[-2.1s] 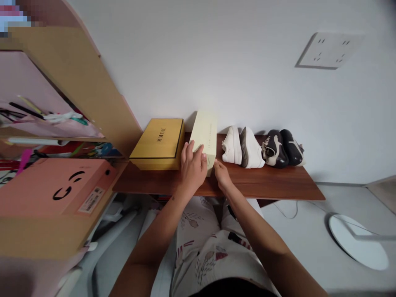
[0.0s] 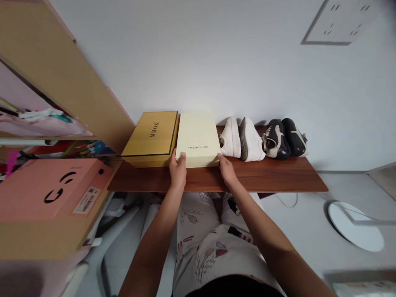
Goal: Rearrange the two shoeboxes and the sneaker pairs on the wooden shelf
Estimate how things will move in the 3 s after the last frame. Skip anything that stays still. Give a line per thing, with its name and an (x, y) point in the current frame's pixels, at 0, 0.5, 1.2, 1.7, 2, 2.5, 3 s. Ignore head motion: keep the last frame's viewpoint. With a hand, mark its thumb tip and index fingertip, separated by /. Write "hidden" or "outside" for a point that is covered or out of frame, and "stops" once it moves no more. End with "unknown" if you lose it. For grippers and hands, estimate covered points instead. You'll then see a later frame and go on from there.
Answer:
left hand: (183, 153)/(177, 148) (183, 155)/(174, 149) (238, 153)/(221, 144) (240, 156)/(233, 142) (238, 151)/(238, 142) (241, 153)/(242, 144) (281, 158)/(271, 147)
right hand: (219, 156)/(213, 159) (231, 158)/(224, 156) (251, 156)/(258, 151) (252, 157)/(255, 148) (248, 154)/(250, 144) (252, 153)/(251, 145) (296, 145)/(298, 146)

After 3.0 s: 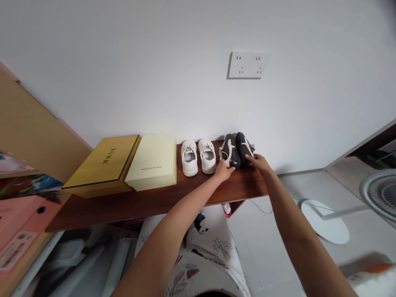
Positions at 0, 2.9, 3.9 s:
left hand: (234, 169)/(226, 159) (85, 177)/(77, 179) (111, 195)/(112, 197)
right hand: (245, 155)/(250, 156) (156, 172)/(160, 174) (152, 190)/(147, 189)

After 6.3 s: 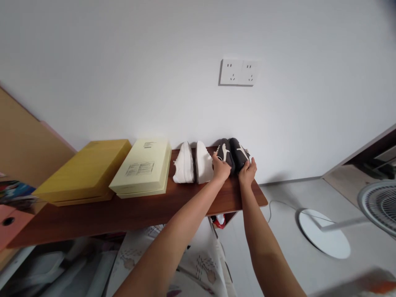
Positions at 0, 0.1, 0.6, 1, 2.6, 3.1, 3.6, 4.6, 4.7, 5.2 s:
yellow shoebox: (86, 172) (86, 172) (86, 172) (86, 172) (81, 174) (84, 173) (72, 175) (61, 176) (55, 177) (71, 172)
left hand: (227, 161)/(216, 154) (225, 161)/(217, 155) (156, 196)/(172, 201) (95, 225)/(101, 229) (17, 190)/(55, 188) (35, 189)/(57, 183) (17, 190)/(42, 188) (12, 181)/(33, 178) (2, 184)/(36, 179) (59, 202)/(66, 200)
right hand: (247, 162)/(251, 158) (247, 163)/(251, 159) (230, 200)/(234, 195) (188, 207)/(194, 200) (84, 185)/(110, 177) (90, 183)/(114, 177) (92, 185)/(106, 182) unknown

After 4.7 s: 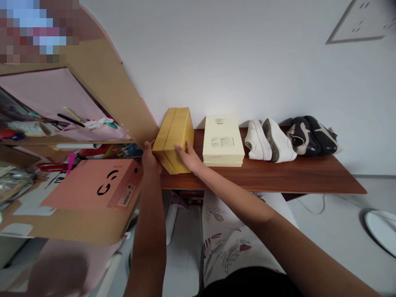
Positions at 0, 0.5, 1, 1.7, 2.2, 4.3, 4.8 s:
cream shoebox: (223, 140) (223, 140) (223, 140) (223, 140) (223, 140) (217, 136) (226, 133)
left hand: (147, 141)/(158, 141) (165, 160)/(167, 160) (148, 155)/(151, 156) (156, 152)/(154, 152) (151, 154)/(152, 155) (217, 146)/(216, 138) (237, 149)/(232, 139)
right hand: (177, 145)/(184, 139) (189, 143)/(193, 135) (184, 151)/(187, 146) (188, 153)/(190, 157) (189, 162)/(192, 158) (240, 155)/(234, 150) (241, 138)/(236, 132)

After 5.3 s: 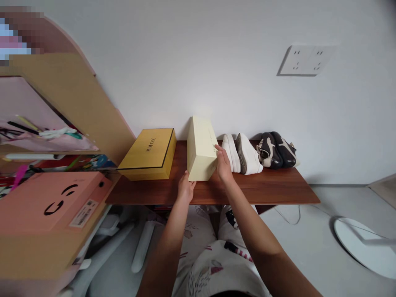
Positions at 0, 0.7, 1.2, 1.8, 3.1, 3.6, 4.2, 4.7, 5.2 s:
cream shoebox: (202, 149) (195, 153) (193, 155) (191, 153) stops
white sneaker: (249, 155) (249, 155) (249, 155) (249, 155) (247, 151) (244, 152) (241, 152) stops
left hand: (186, 171)/(190, 170) (179, 165)/(180, 165) (178, 166)/(176, 164) (176, 163)/(175, 164) (237, 164)/(227, 159) (234, 167)/(233, 157) (229, 170)/(231, 161) (234, 167)/(232, 158) (265, 166)/(265, 159)
right hand: (219, 151)/(215, 146) (216, 163)/(213, 159) (211, 168)/(206, 166) (208, 166)/(204, 163) (249, 166)/(251, 161) (243, 169)/(243, 159) (241, 169)/(239, 160) (241, 165)/(241, 157) (275, 159)/(275, 154)

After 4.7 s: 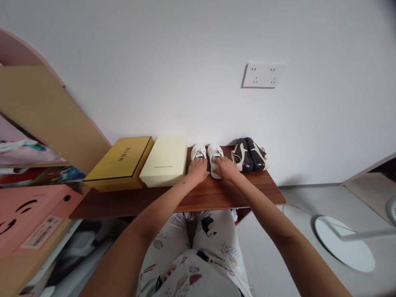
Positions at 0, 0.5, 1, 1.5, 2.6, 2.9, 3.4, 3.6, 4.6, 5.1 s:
cream shoebox: (165, 161) (165, 161) (165, 161) (165, 161) (165, 161) (165, 161) (165, 161) (165, 161) (160, 150) (100, 160)
yellow shoebox: (121, 163) (121, 163) (121, 163) (121, 163) (121, 163) (121, 163) (121, 163) (121, 163) (105, 147) (176, 164)
left hand: (208, 173)/(206, 165) (236, 171)/(236, 164) (247, 171)/(240, 164) (245, 174)/(244, 167) (251, 196)/(252, 190) (260, 272)/(263, 264) (229, 260)/(233, 253) (197, 221)/(200, 220) (118, 180)/(111, 178) (183, 198)/(185, 189)
right hand: (215, 171)/(215, 164) (246, 164)/(246, 159) (256, 168)/(261, 164) (256, 171)/(257, 164) (223, 216)/(213, 209) outside/(144, 295) outside (144, 249)/(149, 249) (148, 176)/(152, 172) (67, 196)/(65, 197)

